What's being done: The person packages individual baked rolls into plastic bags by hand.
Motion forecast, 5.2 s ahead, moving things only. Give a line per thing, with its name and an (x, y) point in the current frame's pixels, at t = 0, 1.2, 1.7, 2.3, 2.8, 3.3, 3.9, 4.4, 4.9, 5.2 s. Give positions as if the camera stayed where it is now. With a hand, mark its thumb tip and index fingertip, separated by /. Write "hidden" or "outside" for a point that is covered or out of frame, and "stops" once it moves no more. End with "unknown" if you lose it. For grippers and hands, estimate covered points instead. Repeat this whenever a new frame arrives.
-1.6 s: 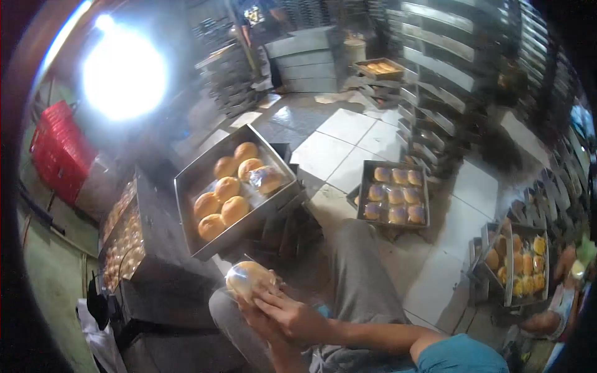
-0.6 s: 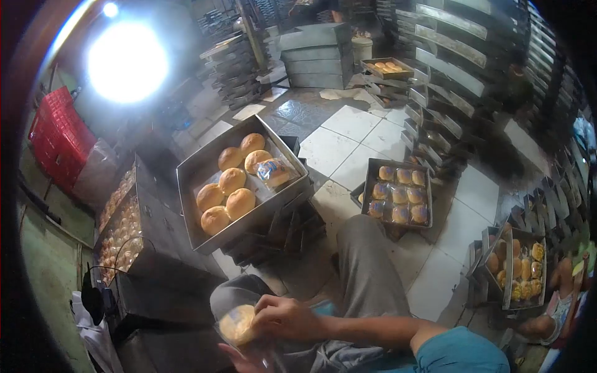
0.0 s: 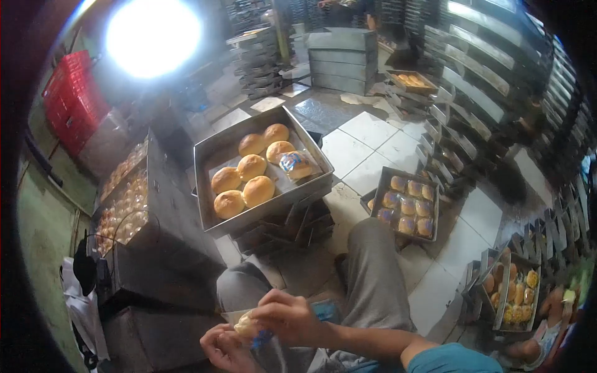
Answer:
bread roll in clear plastic bag: (250, 327) (258, 305) (263, 325) (278, 205) (220, 154) stops
clear plastic bag with blue print: hidden hidden hidden hidden hidden (305, 313) (310, 298) (292, 284) (208, 280) (207, 261)
left hand: (222, 333)/(222, 331) (224, 329)/(224, 334) (232, 343)/(236, 348) (302, 325)/(293, 312) (302, 326)/(296, 309) (302, 320)/(298, 317) (292, 287)/(298, 281) (296, 307)/(301, 286) (190, 275)/(198, 262) (186, 270)/(197, 253)
right hand: (256, 322)/(254, 313) (267, 301)/(271, 302) (267, 315)/(267, 321) (242, 195)/(240, 196) (283, 277)/(281, 273) (317, 333)/(308, 325) (324, 318)/(310, 298) (299, 327)/(287, 295) (232, 257)/(222, 248) (247, 171)/(262, 175)

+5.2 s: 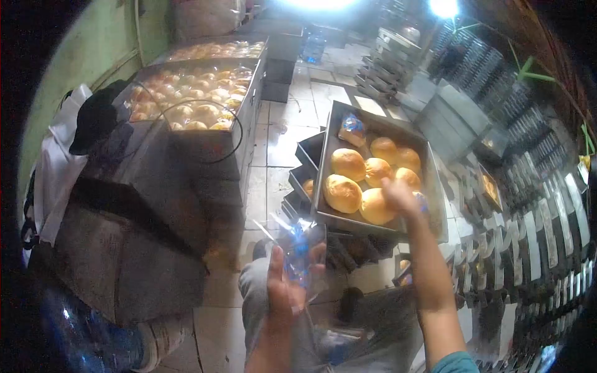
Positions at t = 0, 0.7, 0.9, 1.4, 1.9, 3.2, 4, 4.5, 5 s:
golden bread roll: (377, 206) (385, 315) (358, 337) (349, 284) (326, 325) (278, 348) (390, 210) stops
clear plastic bag with blue print: (297, 246) (294, 269) (283, 273) (342, 275) (319, 320) (277, 347) (390, 209) stops
left hand: (270, 246)/(293, 230) (277, 273)/(313, 262) (274, 283)/(299, 266) (329, 291)/(349, 275) (312, 344)/(325, 321) outside/(264, 362) (332, 355)/(333, 342) (333, 355)/(338, 342) (362, 350)/(357, 346)
right hand: (383, 179)/(387, 191) (413, 334)/(385, 307) (371, 366)/(362, 334) (359, 334)/(362, 325) (361, 339)/(360, 333) (299, 344)/(291, 341) (406, 273)/(404, 269) (365, 324)/(362, 313) (385, 353)/(386, 346)

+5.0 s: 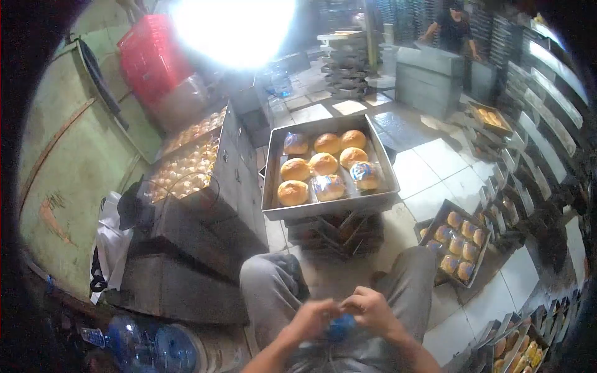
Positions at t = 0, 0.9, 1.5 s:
clear plastic bag with blue print: (340, 320) (251, 245) (252, 236)
golden bread roll: (293, 193) (293, 193) (300, 180)
left hand: (337, 315)/(335, 312) (241, 241)/(253, 237) (235, 234)/(249, 225)
right hand: (347, 311)/(345, 304) (267, 277)/(257, 257) (296, 181)/(288, 181)

